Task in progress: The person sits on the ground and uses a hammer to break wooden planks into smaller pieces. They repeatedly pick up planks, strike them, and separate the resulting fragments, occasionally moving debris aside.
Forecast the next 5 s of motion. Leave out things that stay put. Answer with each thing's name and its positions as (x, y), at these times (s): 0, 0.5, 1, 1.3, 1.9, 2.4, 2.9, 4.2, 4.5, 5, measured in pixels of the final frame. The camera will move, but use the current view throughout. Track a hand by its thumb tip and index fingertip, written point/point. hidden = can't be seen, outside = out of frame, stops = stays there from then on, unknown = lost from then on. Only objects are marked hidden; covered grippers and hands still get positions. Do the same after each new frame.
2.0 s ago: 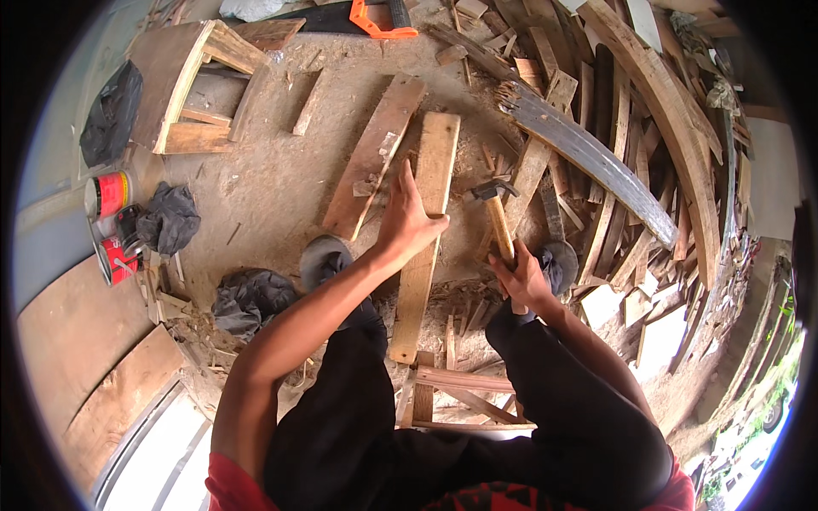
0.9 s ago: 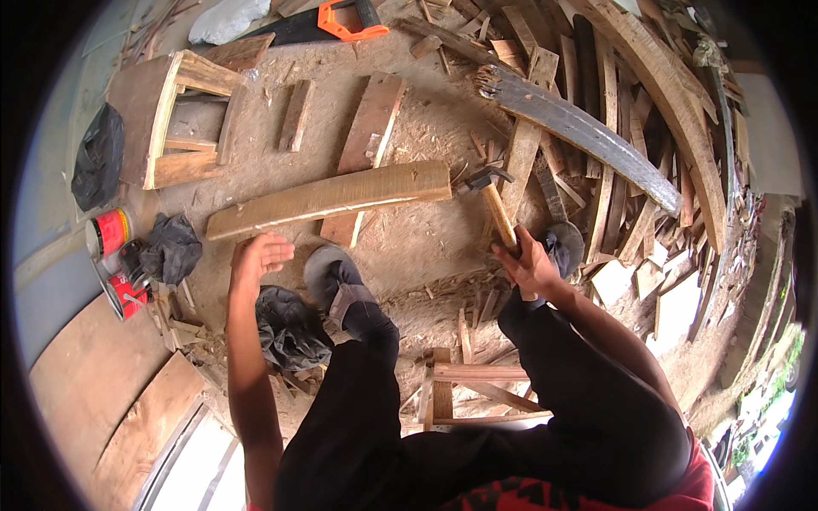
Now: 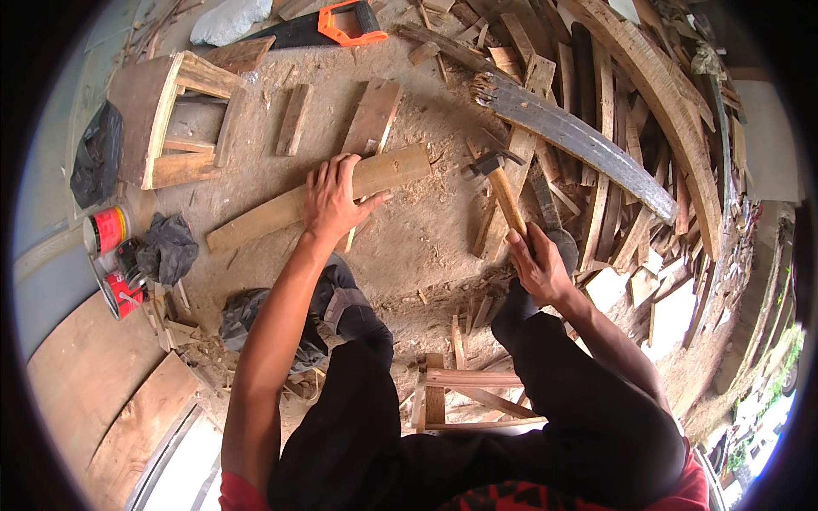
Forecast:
wooden-handled claw hammer: (509, 204) (511, 181) (532, 153) (513, 177) (527, 194) (501, 213) (566, 185) (501, 224) (533, 213) (479, 224)
right hand: (511, 239)/(522, 245) (518, 214)/(518, 220) (531, 194)/(528, 207) (514, 216)/(511, 223) (508, 228)/(501, 235) (500, 246)/(495, 245) (550, 214)/(539, 220) (485, 251)/(494, 240) (499, 244)/(497, 241) (478, 255)/(484, 255)

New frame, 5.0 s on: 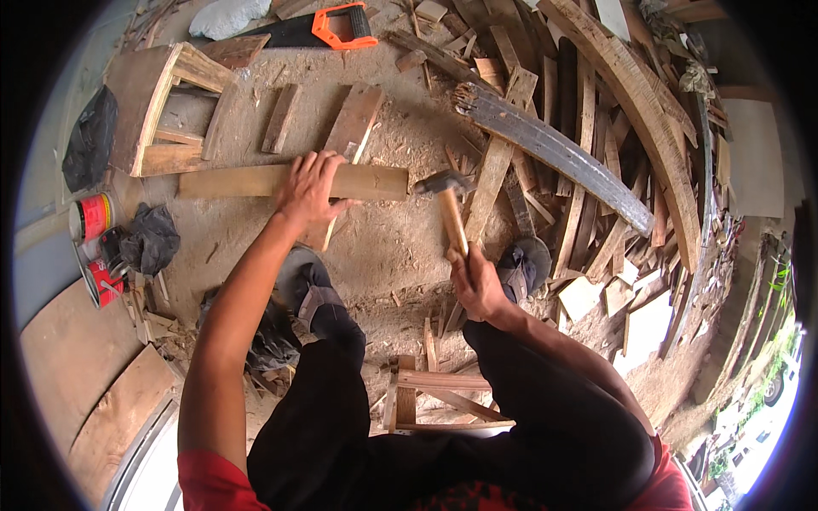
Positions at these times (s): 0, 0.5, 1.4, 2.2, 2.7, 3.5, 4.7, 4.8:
wooden-handled claw hammer: (455, 227) (466, 208) (505, 208) (467, 281) (480, 246) (361, 120) (379, 104) (380, 105)
light tan wooden plank: (294, 180) (303, 172) (331, 120) (382, 224) (382, 224) (387, 234) stops
small brown wood block: (281, 118) (281, 118) hidden (282, 106) (302, 162) (286, 176) stops
left hand: (358, 198)/(338, 154) (361, 186)/(348, 140) (312, 37)/(352, 56) (293, 127)/(270, 112) (324, 184)/(291, 158) (415, 233)/(381, 185) (434, 252)/(380, 197) (432, 253)/(379, 197)
right hand: (453, 258)/(459, 258) (474, 234)/(468, 252) (533, 246)/(518, 207) (502, 292)/(456, 299) (457, 288)/(465, 269) (328, 100)/(356, 108) (355, 59)/(378, 72) (356, 60)/(379, 73)

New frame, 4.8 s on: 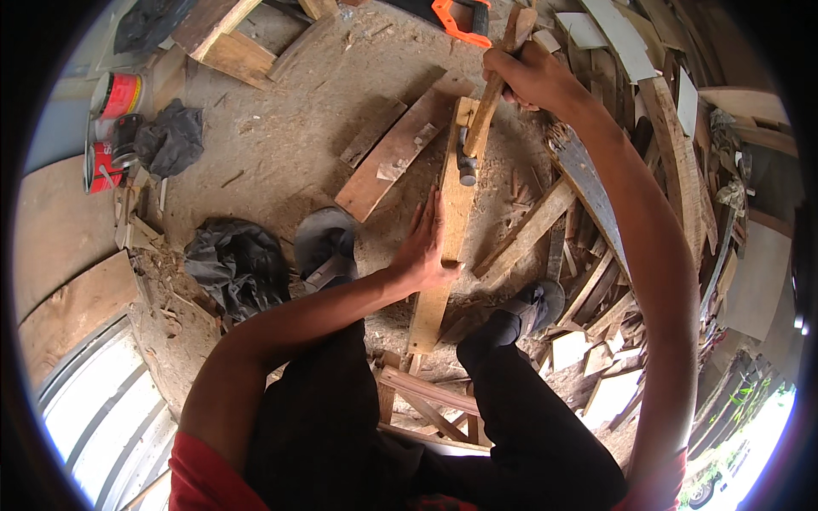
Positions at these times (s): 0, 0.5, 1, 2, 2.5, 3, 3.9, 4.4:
wooden-handled claw hammer: (487, 109) (518, 114) (537, 126) (567, 212) (593, 261) (625, 209) (617, 319) (611, 337)
light tan wooden plank: (450, 230) (459, 239) (461, 241) (448, 247) (454, 222) (446, 180) (517, 250) (529, 257)
left hand: (461, 264)/(438, 192) (461, 264)/(456, 197) (477, 250)/(465, 186) (458, 212)/(465, 220) (441, 209)/(477, 212) (438, 156)/(474, 166) (462, 266)/(455, 275) (471, 268)/(459, 278)
right hand: (489, 58)/(496, 79) (522, 53)/(525, 73) (607, 43)/(576, 61) (697, 221)/(672, 247) (764, 334)/(731, 355) (772, 284)/(731, 249) (629, 348)/(628, 372) (614, 364)/(612, 385)

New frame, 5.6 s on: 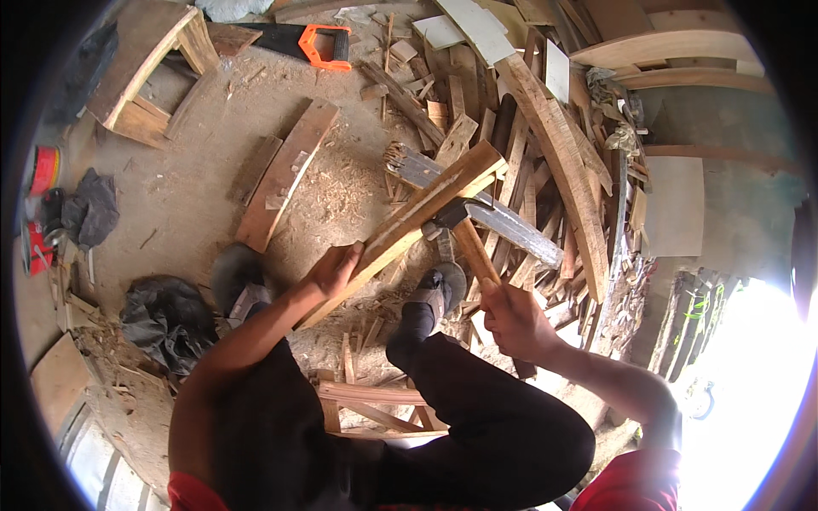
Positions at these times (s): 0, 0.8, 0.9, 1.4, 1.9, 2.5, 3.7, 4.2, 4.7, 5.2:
wooden-handled claw hammer: (481, 266) (493, 244) (476, 229) (394, 215) (374, 236) (358, 259) (388, 243) (396, 254) (386, 256) (375, 247)
light tan wooden plank: (403, 233) (389, 209) (383, 202) (331, 192) (352, 223) stops
left hand: (360, 245)/(358, 267) (341, 233)/(337, 253) (329, 223)/(327, 248) (308, 202)/(305, 239) (322, 204)/(318, 178) (321, 219)/(330, 224) (322, 241)/(323, 241) (328, 252)/(328, 253) (331, 258)/(334, 256) (323, 234)/(325, 237)
right hand: (486, 287)/(486, 315) (514, 261)/(521, 294) (492, 254)/(493, 280) (393, 246)/(398, 262) (379, 265)/(391, 267) (372, 288)/(385, 285) (392, 276)/(406, 269) (399, 285)/(413, 273) (396, 285)/(406, 270) (372, 269)/(377, 274)

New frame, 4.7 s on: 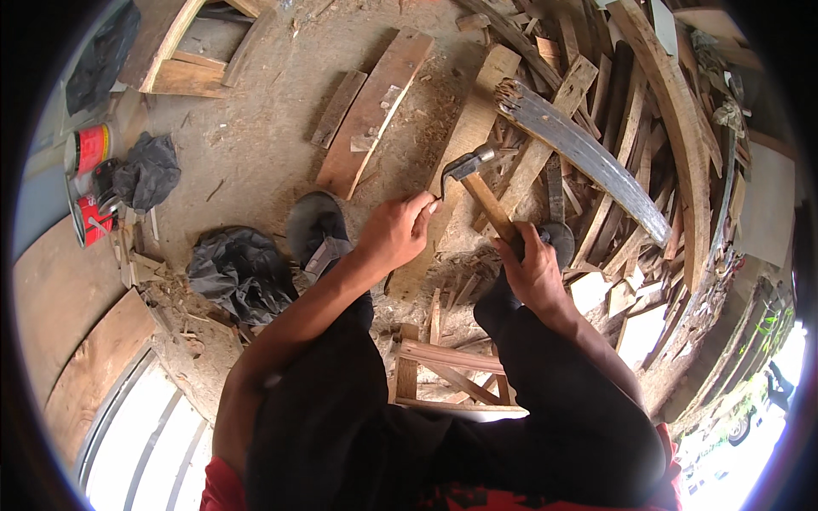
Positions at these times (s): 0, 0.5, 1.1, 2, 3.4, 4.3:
wooden-handled claw hammer: (492, 211) (482, 202) (503, 209) (502, 215) (472, 217) (492, 225)
weathered gray painted plank: (589, 155) (589, 155) (589, 155) (589, 155) (597, 184) (414, 60)
left hand: (429, 209)/(432, 206) (419, 181)/(421, 185) (363, 160)/(378, 153) (361, 168)/(333, 135) (505, 181)/(465, 165) (325, 190)/(370, 217)
right hand: (501, 245)/(513, 229) (478, 229)/(483, 234) (509, 244)/(518, 230) (498, 246)/(510, 244) (489, 246)/(505, 228) (501, 255)/(511, 237)

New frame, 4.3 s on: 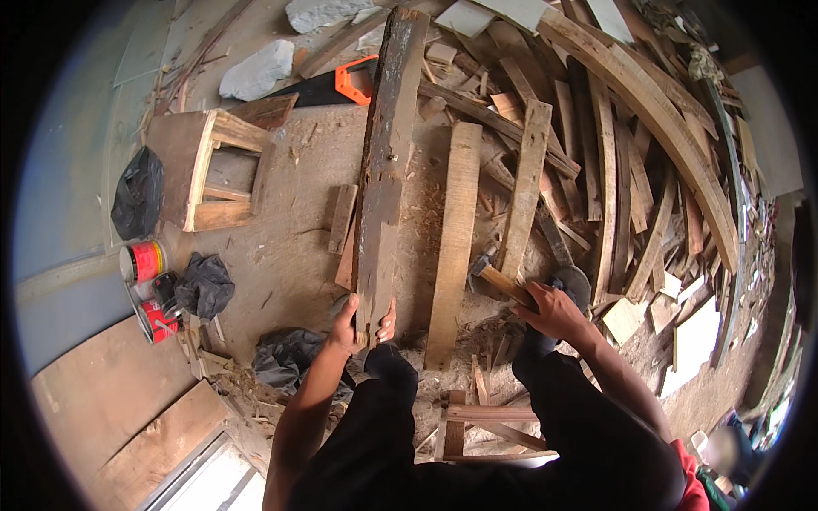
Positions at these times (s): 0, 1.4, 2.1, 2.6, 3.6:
wooden-handled claw hammer: (509, 286) (492, 273) stops
weathered gray painted plank: (385, 172) (305, 161) stops
left hand: (347, 295)/(392, 308) (413, 253)/(407, 234) (519, 277)/(532, 246) (500, 454)/(498, 391) (692, 474)/(709, 454)
right hand: (518, 312)/(526, 292) (646, 182)/(678, 167) (658, 197)/(669, 184) (635, 233)/(643, 203) (640, 296)/(651, 287)

